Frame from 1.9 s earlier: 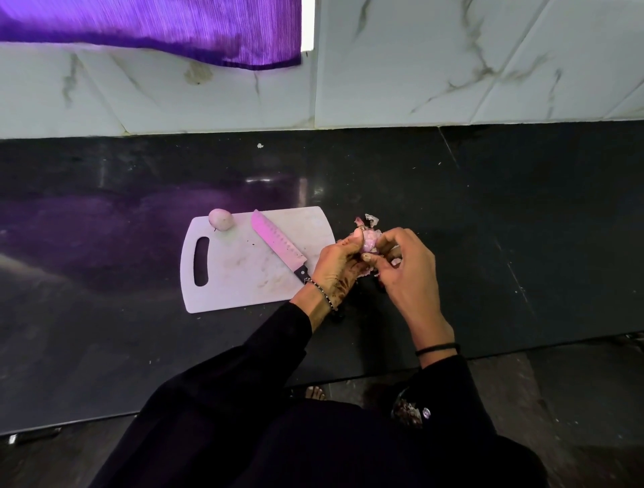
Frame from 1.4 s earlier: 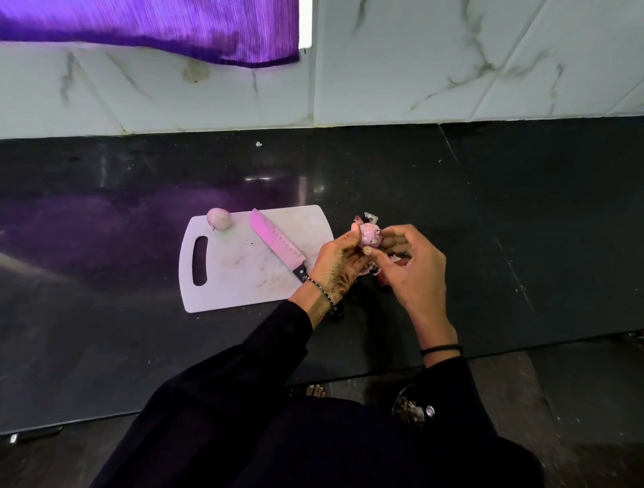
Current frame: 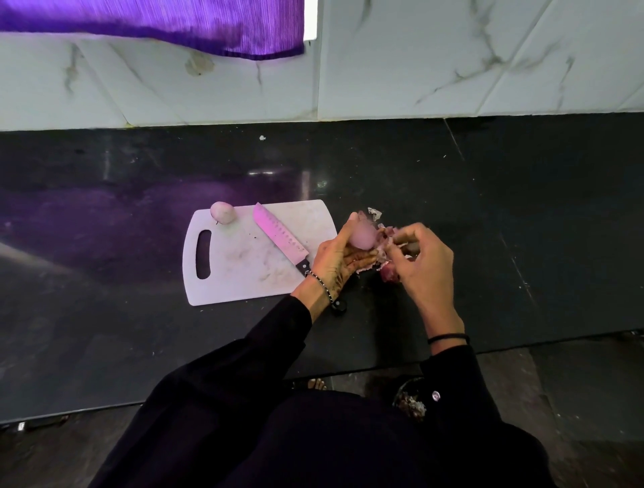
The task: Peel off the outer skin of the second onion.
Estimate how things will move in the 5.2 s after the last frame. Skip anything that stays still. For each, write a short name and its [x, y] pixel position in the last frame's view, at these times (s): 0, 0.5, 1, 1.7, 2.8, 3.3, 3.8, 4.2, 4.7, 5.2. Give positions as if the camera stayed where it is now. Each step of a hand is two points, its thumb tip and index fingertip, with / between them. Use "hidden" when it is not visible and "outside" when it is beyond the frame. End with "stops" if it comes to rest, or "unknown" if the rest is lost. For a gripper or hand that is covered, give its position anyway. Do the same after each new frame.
small red onion: [363, 234] [370, 241] [378, 247] [363, 241] [364, 245] [364, 245] [362, 247] [361, 244] [363, 246] [367, 245]
left hand: [360, 220]/[375, 238] [364, 223]/[373, 232] [379, 221]/[393, 246] [356, 214]/[378, 235] [357, 219]/[378, 239] [364, 226]/[374, 257] [358, 226]/[373, 255] [359, 228]/[370, 254] [360, 225]/[375, 243] [368, 224]/[376, 237]
right hand: [390, 240]/[393, 243] [349, 227]/[360, 205] [402, 199]/[375, 207] [369, 231]/[376, 229] [369, 235]/[373, 239] [362, 265]/[363, 258] [357, 260]/[368, 251] [357, 258]/[370, 259] [368, 249]/[377, 256] [363, 254]/[380, 241]

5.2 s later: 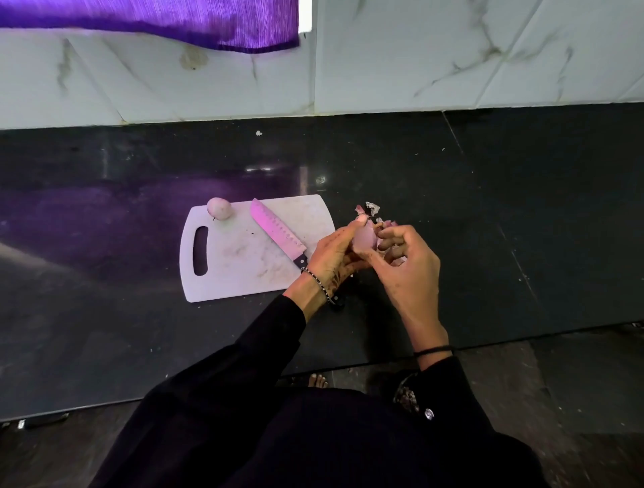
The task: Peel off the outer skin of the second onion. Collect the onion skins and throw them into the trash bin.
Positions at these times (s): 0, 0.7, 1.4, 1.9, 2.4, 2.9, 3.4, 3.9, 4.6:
small red onion: [364, 238] [367, 241] [365, 238] [367, 236] [367, 237] [360, 235] [354, 240] [344, 240] [250, 226]
left hand: [365, 218]/[373, 231] [370, 225]/[377, 234] [366, 222]/[373, 236] [363, 227]/[374, 236] [366, 222]/[378, 230] [357, 219]/[373, 231] [366, 237]/[359, 236] [314, 237]/[314, 238] [224, 232]/[222, 233]
right hand: [360, 248]/[378, 235] [360, 253]/[375, 237] [356, 248]/[369, 247] [358, 235]/[360, 209] [393, 205]/[364, 207] [399, 231]/[395, 232] [352, 262]/[364, 225] [338, 253]/[352, 228] [240, 235]/[252, 217]

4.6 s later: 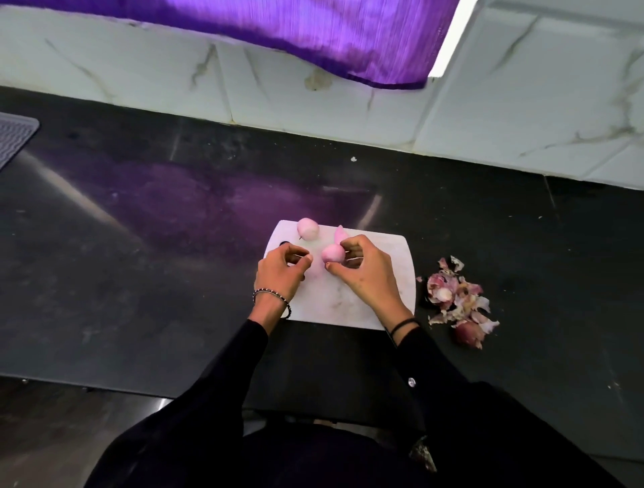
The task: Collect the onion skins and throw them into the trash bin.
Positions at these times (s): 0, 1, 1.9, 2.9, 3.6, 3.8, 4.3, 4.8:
small red onion: [333, 255] [326, 244] [324, 245] stops
pile of onion skins: [459, 301] [459, 301] [459, 301] [459, 301] [459, 301] [459, 301] [475, 306] [472, 305]
left hand: [311, 256]/[308, 256] [302, 235]/[296, 236] [301, 232]/[299, 238] [354, 259]/[362, 257] [423, 303]/[409, 315] [419, 305]/[404, 304] [408, 298]/[401, 296] [393, 287]/[379, 302]
right hand: [327, 263]/[340, 248] [317, 254]/[331, 235] [317, 249]/[334, 225] [369, 263]/[368, 250] [456, 297]/[455, 291] [459, 303]/[458, 294] [419, 299]/[423, 275] [415, 297]/[418, 289]

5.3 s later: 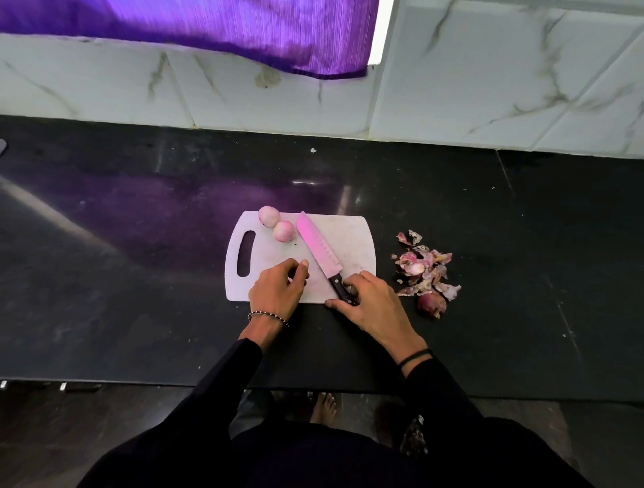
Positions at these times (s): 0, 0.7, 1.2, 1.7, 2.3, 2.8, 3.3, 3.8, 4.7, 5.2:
black-handled kitchen knife: [325, 257] [350, 250] [354, 247] [371, 247] [390, 247] [377, 255] [359, 259] [360, 264] stops
left hand: [302, 259]/[302, 279] [338, 289]/[329, 261] [328, 265]/[308, 242] [360, 283]/[352, 253] [387, 307]/[383, 267] [364, 294]/[366, 263] [364, 268]/[353, 264] [341, 233]/[336, 236] [362, 246]/[347, 242] [333, 233]/[337, 240]
right hand: [328, 300]/[346, 284] [350, 291]/[361, 289] [352, 289]/[363, 287] [366, 287]/[375, 288] [381, 285]/[390, 287] [371, 291]/[380, 291] [360, 304]/[369, 299] [365, 311]/[373, 301] [370, 315]/[377, 305] [372, 314]/[380, 306]

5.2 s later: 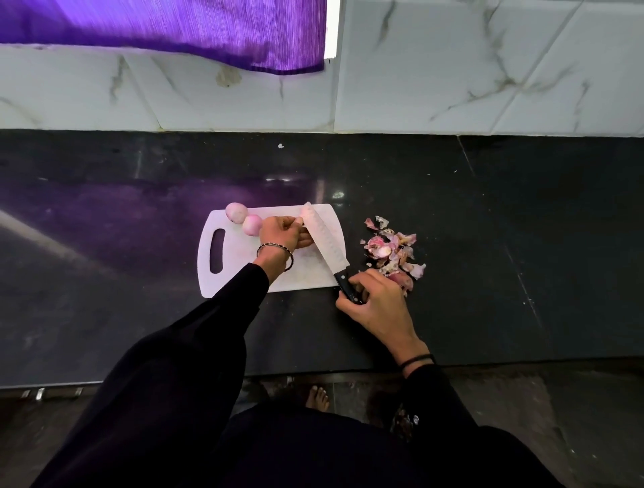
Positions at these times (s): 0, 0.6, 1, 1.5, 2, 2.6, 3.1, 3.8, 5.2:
black-handled kitchen knife: [331, 252] [314, 246] stops
pile of onion skins: [391, 253] [391, 253] [391, 253] [387, 260] [391, 263] [392, 271] [403, 272] [403, 267] [458, 437]
left hand: [300, 222]/[306, 229] [286, 226]/[299, 244] [313, 224]/[321, 240] [347, 222]/[347, 207] [376, 234]/[376, 214] [390, 251]/[389, 237] [395, 248]/[396, 242] [390, 247]/[399, 241] [492, 438]/[498, 435]
right hand: [341, 295]/[349, 288] [314, 280]/[324, 274] [322, 265]/[332, 263] [377, 222]/[373, 214] [389, 221]/[373, 220] [394, 259]/[393, 242] [397, 283]/[406, 248] [389, 270]/[392, 247] [492, 459]/[488, 439]

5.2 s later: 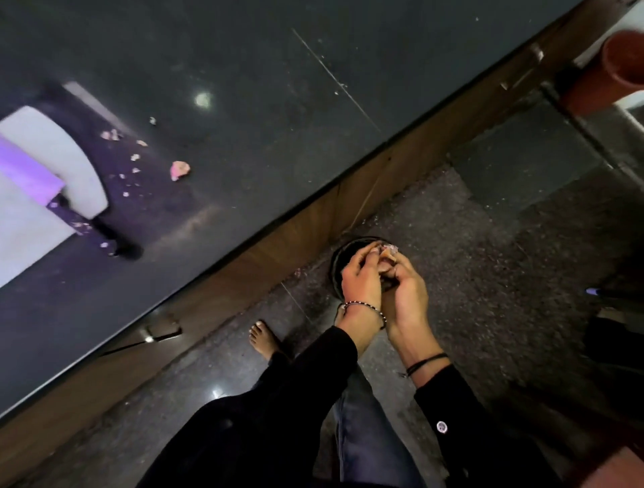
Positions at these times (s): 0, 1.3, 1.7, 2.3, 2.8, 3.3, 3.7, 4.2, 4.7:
pile of onion skins: [386, 260] [363, 274] stops
left hand: [375, 255]/[381, 248] [381, 267]/[386, 269] [380, 282]/[389, 279] [340, 232]/[360, 229] [170, 203]/[178, 193] [125, 160]/[77, 122] [113, 154]/[75, 117] [74, 176]/[60, 141] [54, 186]/[41, 153]
right hand: [383, 271]/[378, 256] [399, 282]/[390, 274] [403, 286]/[392, 279] [374, 229]/[362, 226] [224, 169]/[212, 155] [153, 146]/[137, 95] [123, 145]/[103, 99] [137, 173]/[107, 144] [132, 206]/[115, 171]

